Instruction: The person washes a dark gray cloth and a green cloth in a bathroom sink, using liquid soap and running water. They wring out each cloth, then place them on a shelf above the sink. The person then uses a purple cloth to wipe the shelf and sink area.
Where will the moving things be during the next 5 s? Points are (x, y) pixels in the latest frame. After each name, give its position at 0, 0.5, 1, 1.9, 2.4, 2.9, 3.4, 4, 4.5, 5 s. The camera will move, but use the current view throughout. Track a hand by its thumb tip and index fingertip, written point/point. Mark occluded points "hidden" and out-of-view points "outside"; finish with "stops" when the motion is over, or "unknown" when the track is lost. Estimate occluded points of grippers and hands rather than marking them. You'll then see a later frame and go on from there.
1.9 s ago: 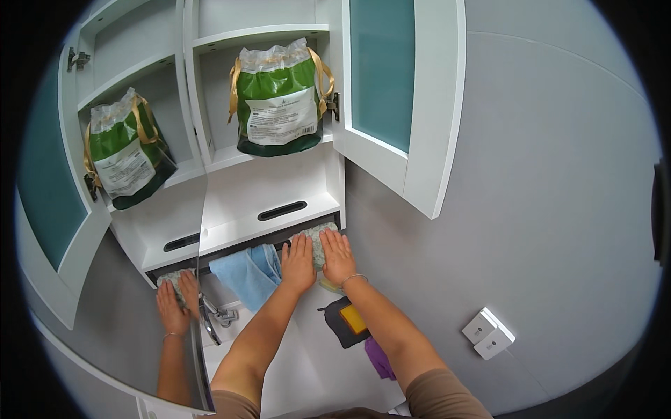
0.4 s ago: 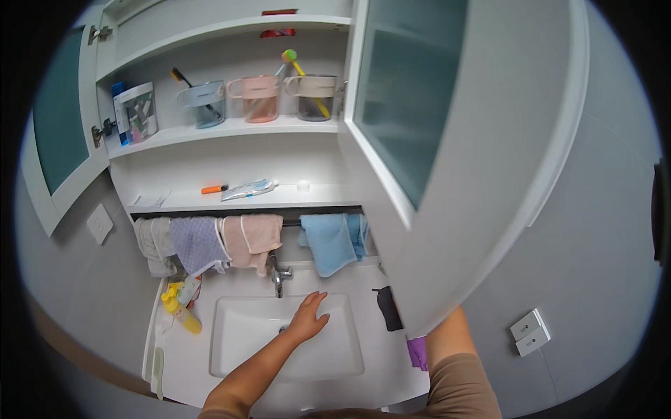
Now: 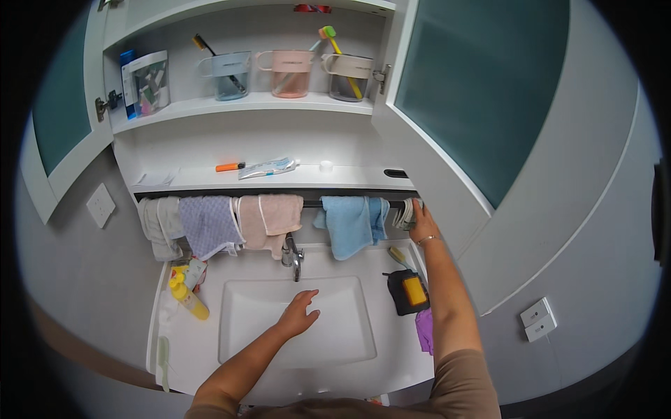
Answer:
light blue towel: (352, 223) (352, 223) (352, 223) (359, 252) (350, 288) (349, 281) (363, 276) (364, 268) (356, 266) (352, 264)
left hand: (319, 313)/(318, 292) (325, 323)/(327, 303) (336, 262)/(328, 243) (345, 281)/(346, 274) (340, 285)/(356, 289) (348, 290)/(348, 282) (311, 242)/(319, 240) (321, 246)/(328, 240) (337, 252)/(347, 242) (329, 247)/(332, 241)
right hand: (414, 229)/(417, 199) (416, 232)/(421, 203) (417, 227)/(420, 202) (390, 269)/(386, 260) (356, 326)/(348, 310) (364, 301)/(365, 291) (439, 255)/(425, 252) (432, 248)/(420, 253) (405, 251)/(394, 250) (387, 245)/(384, 240)

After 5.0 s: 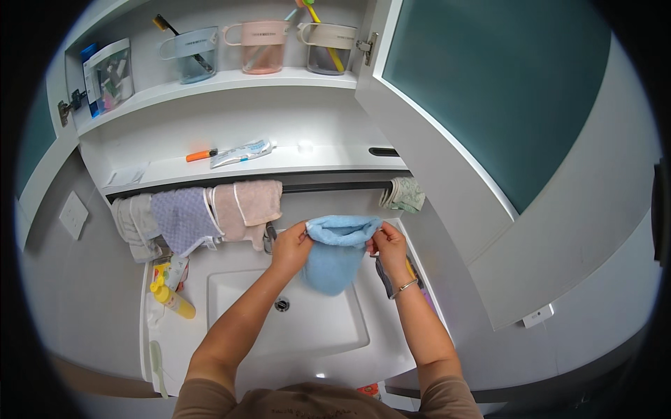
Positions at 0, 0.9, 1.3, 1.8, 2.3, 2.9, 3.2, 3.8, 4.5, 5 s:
light blue towel: (337, 251) (334, 220) (334, 215) (334, 209) stops
purple cloth: (428, 300) (428, 300) (428, 300) (428, 300) (428, 300) (428, 300) (428, 300) (416, 302) (321, 311) (186, 322)
left hand: (311, 234)/(314, 227) (326, 209)/(321, 177) (329, 210)/(329, 184) (320, 210)/(326, 190) (328, 239)/(332, 215) (332, 326)/(335, 312) (332, 329)/(334, 319) (334, 334)/(335, 325) (321, 306)/(328, 304) (238, 293)/(245, 290)
right hand: (373, 228)/(370, 223) (328, 203)/(338, 180) (339, 211)/(346, 183) (342, 208)/(347, 184) (369, 217)/(368, 197) (390, 298)/(396, 294) (393, 297)/(394, 296) (418, 323)/(422, 315) (375, 307)/(365, 304) (279, 297)/(272, 285)

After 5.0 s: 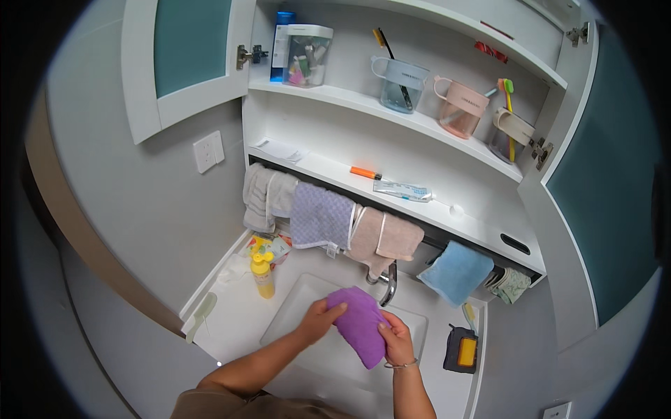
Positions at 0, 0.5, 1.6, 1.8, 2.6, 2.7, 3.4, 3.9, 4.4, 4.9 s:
purple cloth: (360, 324) (225, 257) (292, 202) (309, 198) (326, 150) (317, 159) (292, 159) (277, 156) (264, 151) (317, 166)
white paper slip with barcode: (279, 151) (279, 151) (279, 151) (277, 152) (248, 175) (239, 193) (229, 214) (208, 169) (214, 161) (252, 154)
left hand: (343, 305)/(348, 305) (288, 264)/(292, 250) (281, 180)/(282, 182) (268, 158)/(267, 167) (233, 187)/(232, 189) (225, 205)/(224, 208) (215, 227)/(214, 231) (193, 190)/(192, 193) (200, 178)/(199, 181) (235, 162)/(236, 164)
right hand: (374, 325)/(373, 312) (301, 294)/(305, 281) (320, 221)/(319, 211) (345, 214)/(334, 209) (332, 179)/(337, 158) (325, 181)/(328, 162) (295, 180)/(301, 152) (270, 168)/(277, 146) (268, 168)/(258, 157) (326, 190)/(315, 172)

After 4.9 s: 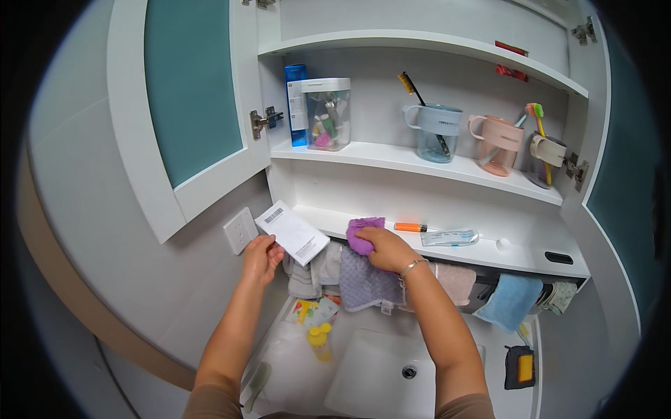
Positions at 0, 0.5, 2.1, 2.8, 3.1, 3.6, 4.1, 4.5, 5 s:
purple cloth: (364, 234) (374, 235) (371, 228) (392, 248) (471, 284) (492, 274) (451, 239) (388, 232) (465, 269)
white paper slip with barcode: (292, 233) (314, 217) (335, 219) stops
orange lighter: (410, 227) (410, 227) (326, 213) stops
toothpaste tube: (451, 238) (451, 238) (451, 238) (451, 238) (455, 235) (440, 237) (332, 195) (345, 198) (392, 227)
left hand: (272, 236)/(273, 238) (300, 220)/(303, 223) (315, 217)/(314, 210) (324, 213)/(322, 206) (439, 240)/(436, 227) (422, 249)/(419, 234) (318, 220)/(314, 207) (333, 224)/(329, 211) (374, 237)/(376, 221)
right hand: (373, 252)/(358, 234) (380, 256)/(369, 234) (373, 245)/(366, 228) (407, 265)/(399, 242) (484, 291)/(479, 268) (495, 282)/(504, 257) (438, 248)/(444, 241) (388, 239)/(380, 229) (471, 275)/(462, 266)

